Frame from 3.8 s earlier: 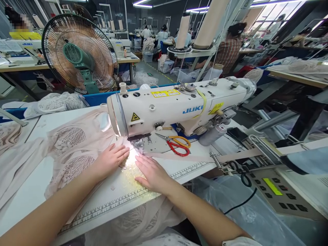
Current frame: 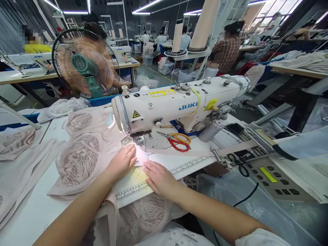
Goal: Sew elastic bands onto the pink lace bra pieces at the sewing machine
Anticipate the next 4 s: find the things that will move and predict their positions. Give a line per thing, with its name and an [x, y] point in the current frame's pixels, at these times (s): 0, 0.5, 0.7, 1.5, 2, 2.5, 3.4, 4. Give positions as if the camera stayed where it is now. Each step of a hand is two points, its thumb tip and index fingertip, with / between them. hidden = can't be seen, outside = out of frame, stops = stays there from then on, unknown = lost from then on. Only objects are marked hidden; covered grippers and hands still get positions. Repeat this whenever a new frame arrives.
pink lace bra piece: [92, 167] [91, 164] [91, 162] [92, 162] [91, 159] [89, 158] [90, 173] [89, 159]
left hand: [134, 158]/[136, 149] [134, 152]/[135, 145] [133, 153]/[136, 150] [125, 155]/[132, 152] [124, 149]/[129, 146] [121, 151]/[126, 146] [65, 161]/[63, 168] [127, 134]/[125, 135]
right hand: [147, 179]/[142, 170] [141, 179]/[139, 167] [135, 176]/[134, 163] [139, 179]/[137, 167] [139, 178]/[137, 167] [118, 201]/[120, 184] [146, 159]/[141, 161] [123, 182]/[120, 166]

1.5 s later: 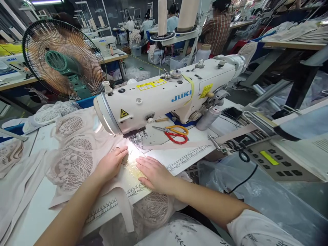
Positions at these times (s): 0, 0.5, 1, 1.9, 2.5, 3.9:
pink lace bra piece: [85, 171] [83, 168] [81, 168] [84, 183] [83, 167] [88, 165]
left hand: [121, 157]/[129, 152] [119, 151]/[126, 146] [117, 152]/[122, 147] [55, 173]/[56, 181] [121, 133]/[120, 135] [125, 148]/[127, 143]
right hand: [139, 179]/[136, 167] [138, 179]/[135, 167] [119, 206]/[119, 188] [144, 158]/[139, 161] [123, 185]/[118, 169] [137, 170]/[133, 159]

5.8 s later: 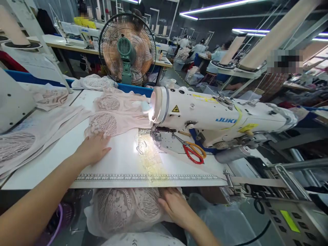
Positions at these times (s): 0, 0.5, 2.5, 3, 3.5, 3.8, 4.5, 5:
pink lace bra piece: [113, 118] [121, 99] stops
pink lace bra piece: [131, 208] [135, 212] [111, 138] [104, 143] [102, 142] stops
left hand: [108, 147]/[108, 137] [111, 201]/[119, 195] unknown
right hand: [160, 199]/[158, 187] [161, 198]/[159, 195] [148, 143]/[147, 144] [157, 168]/[154, 163] [156, 173]/[153, 165] [154, 171]/[152, 163] [144, 163]/[146, 153] [146, 163]/[147, 154]

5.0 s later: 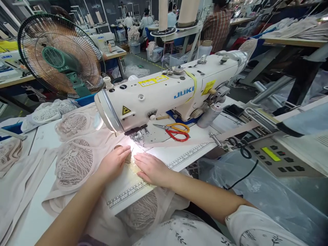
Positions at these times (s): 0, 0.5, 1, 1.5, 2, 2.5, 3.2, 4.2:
pink lace bra piece: [85, 174] [83, 176] [85, 178] [88, 158] [95, 174] [88, 169] [91, 175] [87, 167]
left hand: [126, 155]/[131, 151] [124, 153]/[131, 150] [119, 147]/[125, 143] unknown
right hand: [137, 173]/[134, 163] [138, 174]/[134, 165] [122, 192]/[121, 181] [111, 210]/[116, 215] [149, 156]/[144, 156] [125, 177]/[126, 170] [130, 193]/[136, 184] [141, 182]/[138, 172]

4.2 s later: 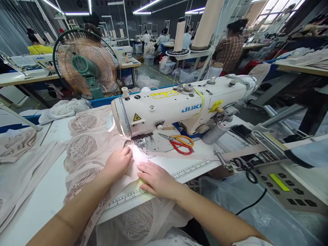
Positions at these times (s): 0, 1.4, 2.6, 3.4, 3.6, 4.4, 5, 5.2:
pink lace bra piece: [92, 164] [96, 161] [92, 157] [92, 149] [95, 149] [92, 139] stops
pink lace bra piece: [138, 224] [138, 224] [138, 224] [138, 224] [138, 224] [139, 231] outside outside
left hand: [132, 156]/[131, 155] [133, 155]/[135, 151] [128, 160]/[136, 158] [122, 151]/[128, 150] [108, 169]/[110, 169] [94, 220]/[105, 210] outside/[136, 209] outside/[121, 225]
right hand: [140, 188]/[138, 177] [140, 193]/[136, 178] [143, 182]/[140, 171] [144, 179]/[141, 170] [145, 178]/[142, 171] [169, 209]/[167, 206] outside [169, 243]/outside

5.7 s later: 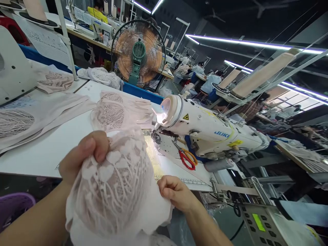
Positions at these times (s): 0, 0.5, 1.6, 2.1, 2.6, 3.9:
pink lace bra piece: [118, 191] [103, 145] [107, 138] [108, 136] [106, 137] [109, 135]
right hand: [164, 191]/[164, 196] [147, 148]/[144, 149] [157, 167]/[152, 160] [153, 160]/[150, 153] [152, 159]/[149, 151] [153, 159]/[149, 154]

